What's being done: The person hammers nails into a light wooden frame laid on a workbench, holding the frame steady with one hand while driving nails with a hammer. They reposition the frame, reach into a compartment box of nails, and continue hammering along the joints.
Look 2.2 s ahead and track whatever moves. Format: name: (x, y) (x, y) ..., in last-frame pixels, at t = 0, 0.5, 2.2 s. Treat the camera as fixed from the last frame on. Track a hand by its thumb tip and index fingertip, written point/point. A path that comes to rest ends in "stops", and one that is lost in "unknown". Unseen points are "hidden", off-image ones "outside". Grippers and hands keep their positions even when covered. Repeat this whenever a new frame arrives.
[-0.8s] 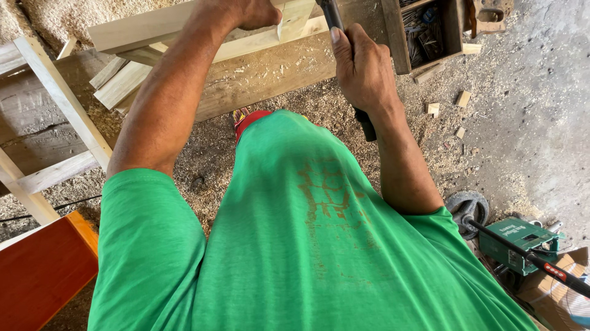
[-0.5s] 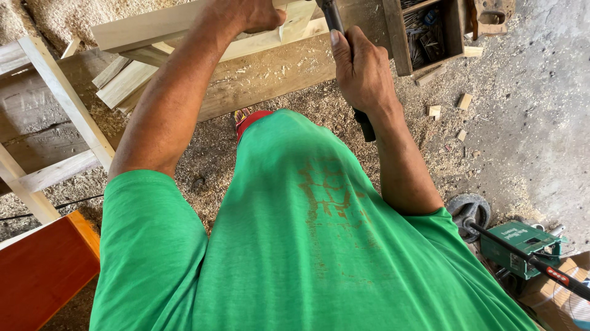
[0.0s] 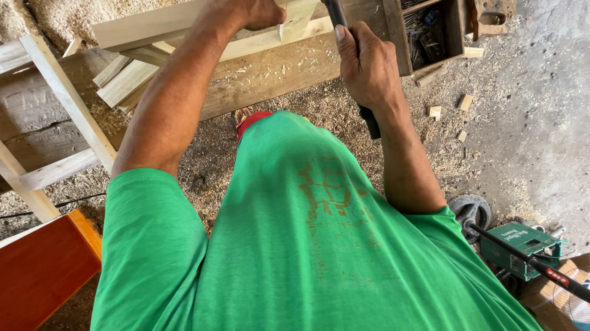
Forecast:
black-handled hammer: (352, 60) (350, 64) (340, 55)
right hand: (340, 30)/(347, 53) (336, 34)/(347, 57) (326, 28)/(337, 49)

